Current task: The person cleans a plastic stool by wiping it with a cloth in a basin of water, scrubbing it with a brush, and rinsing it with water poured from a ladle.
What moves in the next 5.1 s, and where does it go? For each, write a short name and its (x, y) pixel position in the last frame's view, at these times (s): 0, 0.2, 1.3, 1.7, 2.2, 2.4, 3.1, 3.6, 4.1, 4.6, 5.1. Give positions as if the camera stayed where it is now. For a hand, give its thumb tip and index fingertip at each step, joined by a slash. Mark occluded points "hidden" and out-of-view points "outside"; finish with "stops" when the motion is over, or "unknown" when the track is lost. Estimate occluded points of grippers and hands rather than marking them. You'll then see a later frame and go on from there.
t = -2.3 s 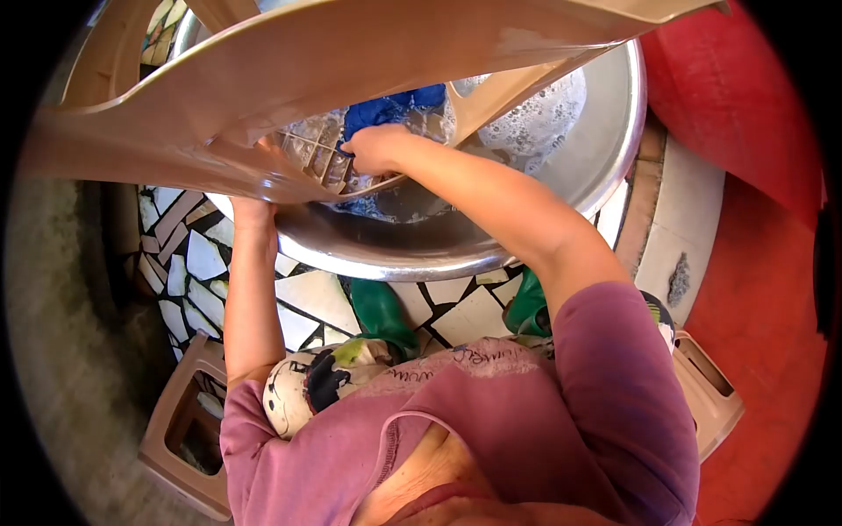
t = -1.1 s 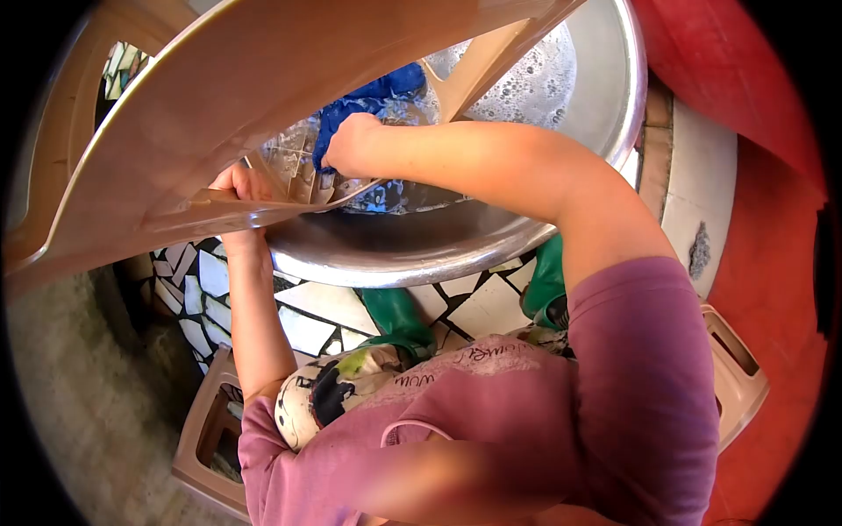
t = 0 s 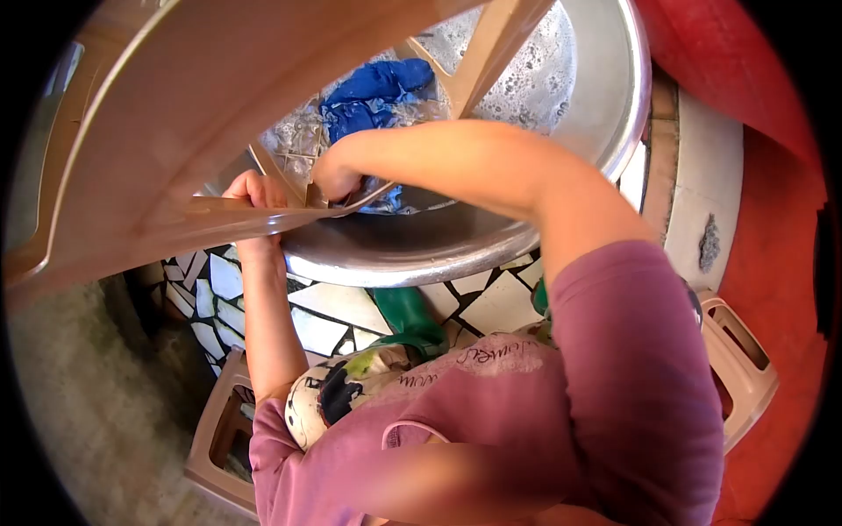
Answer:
tan plastic stool: (270, 85) (265, 89) (274, 83) (274, 84) (299, 74) (305, 66) (307, 70) (217, 46) (291, 63) (297, 75) (283, 63)
blue cloth: (371, 100) (375, 98) (371, 99) (368, 100) (345, 113) (354, 93) (313, 78) (313, 78) (366, 107) (395, 127) (380, 114)
left hand: (259, 174)/(258, 206) (258, 174)/(258, 206) (258, 173)/(256, 205) (262, 174)/(260, 207) (254, 177)/(253, 203) (231, 183)/(247, 169) (182, 150)/(194, 150) (239, 186)/(259, 153) (211, 181)/(223, 191) (233, 173)/(237, 201) (229, 171)/(233, 201)
right hand: (341, 189)/(347, 190) (346, 186)/(359, 180) (344, 175)/(339, 168) (342, 173)/(337, 165) (323, 87)/(327, 91) (352, 73)/(357, 67) (421, 97)/(408, 40) (271, 199)/(288, 131) (362, 135)/(359, 120) (357, 105)/(358, 93) (324, 195)/(313, 198)

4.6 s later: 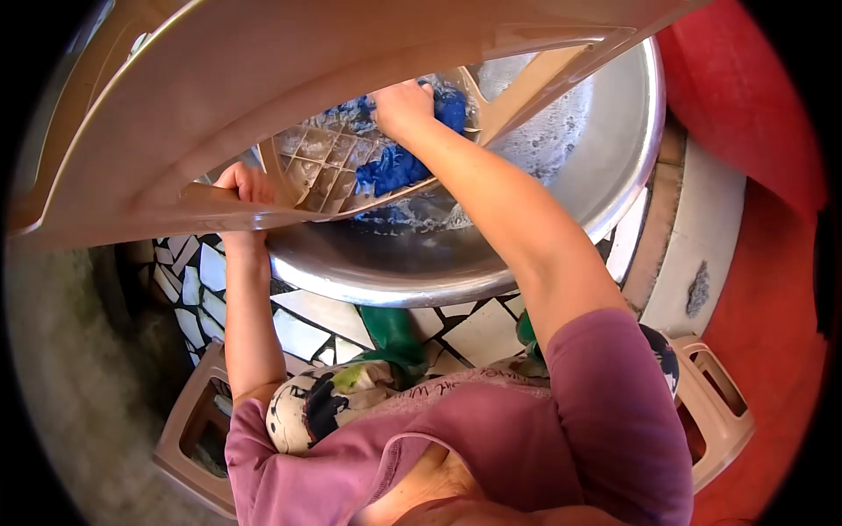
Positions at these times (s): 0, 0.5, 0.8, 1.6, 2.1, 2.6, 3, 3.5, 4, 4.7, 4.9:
tan plastic stool: (322, 79) (310, 64) (299, 77) (331, 93) (311, 76) (307, 83) (303, 81) (306, 87) (336, 110) (372, 116) (370, 128)
blue cloth: (408, 145) (397, 130) (394, 120) (407, 145) (404, 125) (409, 132) (413, 130) (411, 134) (373, 176) (394, 174) (385, 175)
left hand: (243, 169)/(244, 198) (240, 166)/(240, 197) (244, 169)/(246, 198) (248, 173)/(250, 202) (251, 171)/(253, 203) (257, 173)/(254, 204) (258, 171)/(258, 202) (263, 168)/(261, 199) (263, 168)/(267, 200) (255, 167)/(270, 192) (249, 163)/(270, 191)
right hand: (374, 117)/(376, 105) (329, 204)/(317, 205) (340, 171)/(334, 166) (329, 198)/(330, 199) (340, 186)/(339, 184) (344, 181)/(342, 178) (361, 182)/(349, 185) (371, 202)/(367, 198) (368, 201)/(369, 194) (419, 190)/(415, 184) (403, 194)/(403, 186)

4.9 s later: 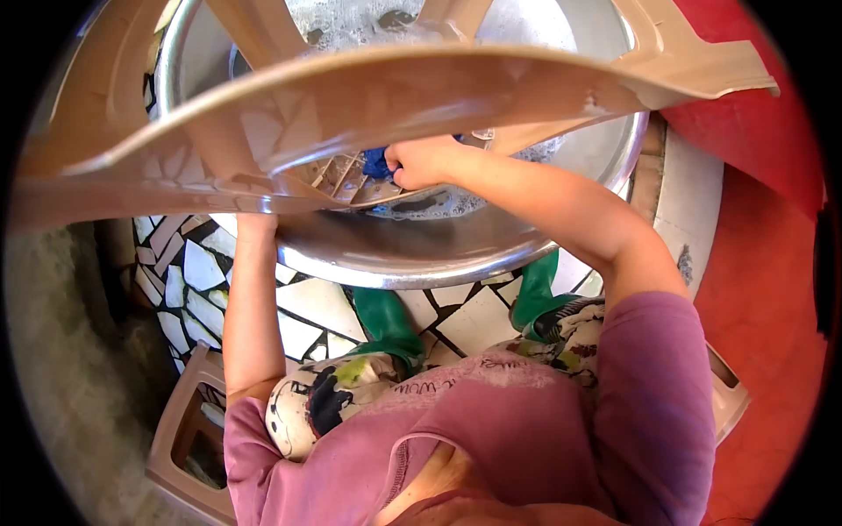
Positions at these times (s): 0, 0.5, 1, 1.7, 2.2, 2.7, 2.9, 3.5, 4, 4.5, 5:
tan plastic stool: (368, 112) (360, 90) (358, 91) (361, 152) (345, 189) (343, 194) (362, 122) (392, 91) (410, 60) (404, 45) (382, 42)
blue cloth: (382, 160) (403, 143) (388, 157) (407, 125) (397, 127) (396, 128) (397, 121) (619, 168) (690, 146) (664, 138) (456, 170)
left hand: (242, 147)/(263, 177) (254, 151)/(259, 179) (227, 160)/(258, 185) (270, 158)/(270, 190) (290, 177)/(268, 192) (279, 161)/(270, 191) (265, 154)/(263, 180) (260, 149)/(257, 146) (248, 141)/(244, 142) (187, 124)/(241, 99) (186, 100)/(254, 81)
right hand: (399, 180)/(398, 172) (382, 191)/(374, 182) (414, 176)/(388, 186) (373, 193)/(361, 198) (376, 184)/(360, 189) (382, 189)/(372, 189) (402, 181)/(397, 183) (743, 213)/(728, 211) unknown

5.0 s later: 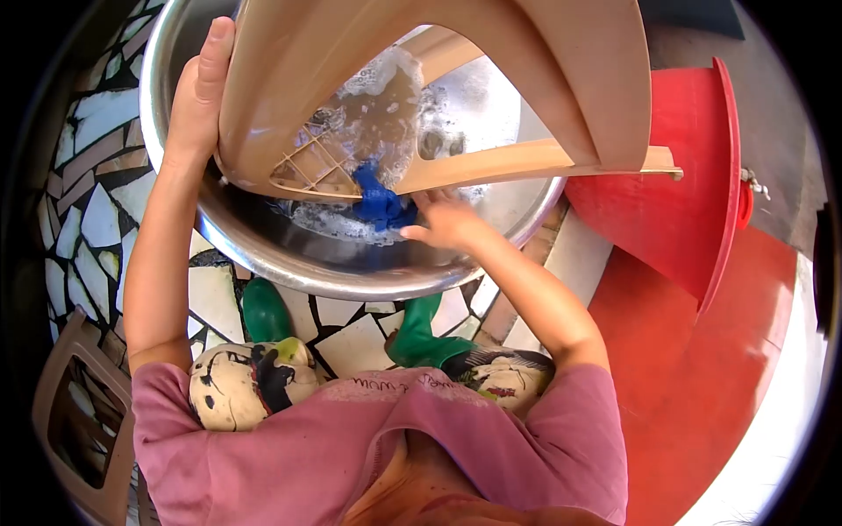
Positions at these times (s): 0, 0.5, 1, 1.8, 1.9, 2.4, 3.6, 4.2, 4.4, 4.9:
tan plastic stool: (401, 72) (389, 89) (383, 74) (397, 65) (424, 81) (445, 71) (468, 136) (471, 172) (468, 158) (483, 95)
blue cloth: (382, 201) (377, 219) (367, 144) (333, 175) (359, 174) (372, 185) (407, 202) (388, 218) (381, 224) (375, 224)
left hand: (211, 26)/(264, 44) (187, 41)/(234, 45) (189, 48)/(241, 42) (223, 73)/(263, 109) (236, 82)/(268, 118) (250, 62)/(291, 93) (310, 90)/(317, 129) (337, 139)/(313, 163) (337, 144)/(314, 163) (272, 100)/(283, 134)
right hand: (413, 224)/(418, 187) (405, 243)/(399, 205) (400, 166)/(373, 133) (329, 155)/(323, 143) (341, 123)/(343, 105) (354, 139)/(365, 120) (403, 195)/(407, 184) (382, 208)/(383, 195) (358, 212)/(359, 199) (415, 261)/(409, 238)

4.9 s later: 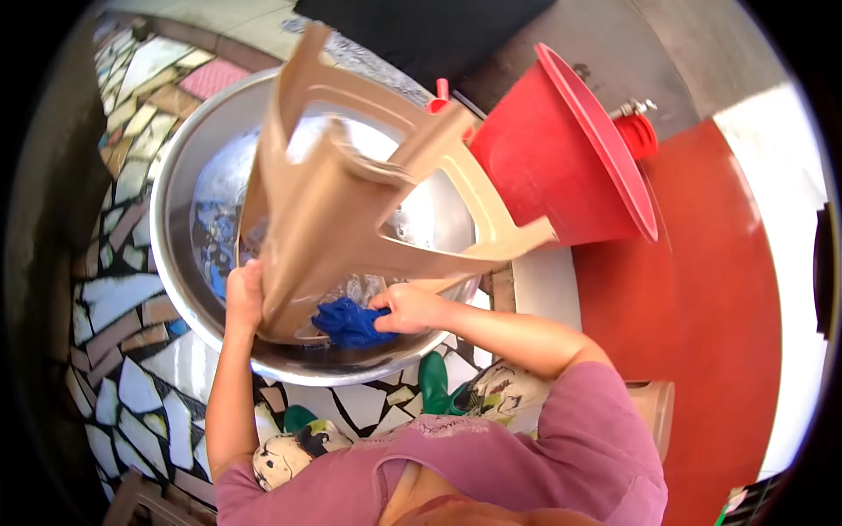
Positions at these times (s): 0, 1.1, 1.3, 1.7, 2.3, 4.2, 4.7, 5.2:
tan plastic stool: (368, 204) (325, 189) (305, 181) (300, 187) (343, 189) hidden (357, 117) (362, 188)
blue cloth: (351, 322) (413, 256) stops
lavender scrub brush: hidden hidden hidden hidden hidden hidden (258, 299) (247, 358)
left hand: (252, 259)/(265, 282) (358, 213)/(329, 182) (338, 283)/(290, 250) (323, 234)/(296, 239) (446, 61)/(418, 86) unknown
right hand: (381, 326)/(373, 316) (468, 245)/(463, 226) (520, 272)/(516, 262) (507, 341)/(502, 335) (501, 282)/(489, 226) unknown

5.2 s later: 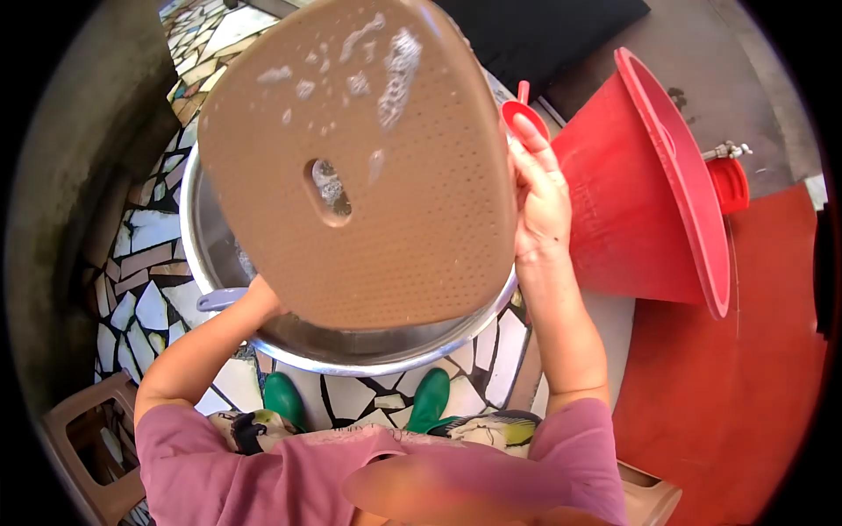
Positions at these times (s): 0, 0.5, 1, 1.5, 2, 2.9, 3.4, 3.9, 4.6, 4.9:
tan plastic stool: (355, 171) (386, 141) (387, 152) stops
lavender scrub brush: (226, 300) (180, 172) (223, 169) (223, 189) (227, 185) (468, 100) (443, 92) (435, 75) (464, 129) (483, 109)
left hand: (326, 281)/(330, 252) (154, 115)/(188, 140) (202, 88)/(225, 110) (189, 127)/(212, 142) (181, 127)/(212, 141) (266, 314)/(247, 310) (257, 304)/(249, 292) (250, 302)/(244, 290) (382, 95)/(381, 62) (384, 95)/(383, 63)
right hand: (518, 142)/(518, 118) (512, 125)/(497, 117) (437, 293)/(438, 295) (314, 306)/(306, 301) (263, 257)/(243, 208) (487, 123)/(479, 98) (471, 122)/(441, 87) (444, 106)/(418, 70) (452, 144)/(453, 114) (471, 117)/(469, 90)

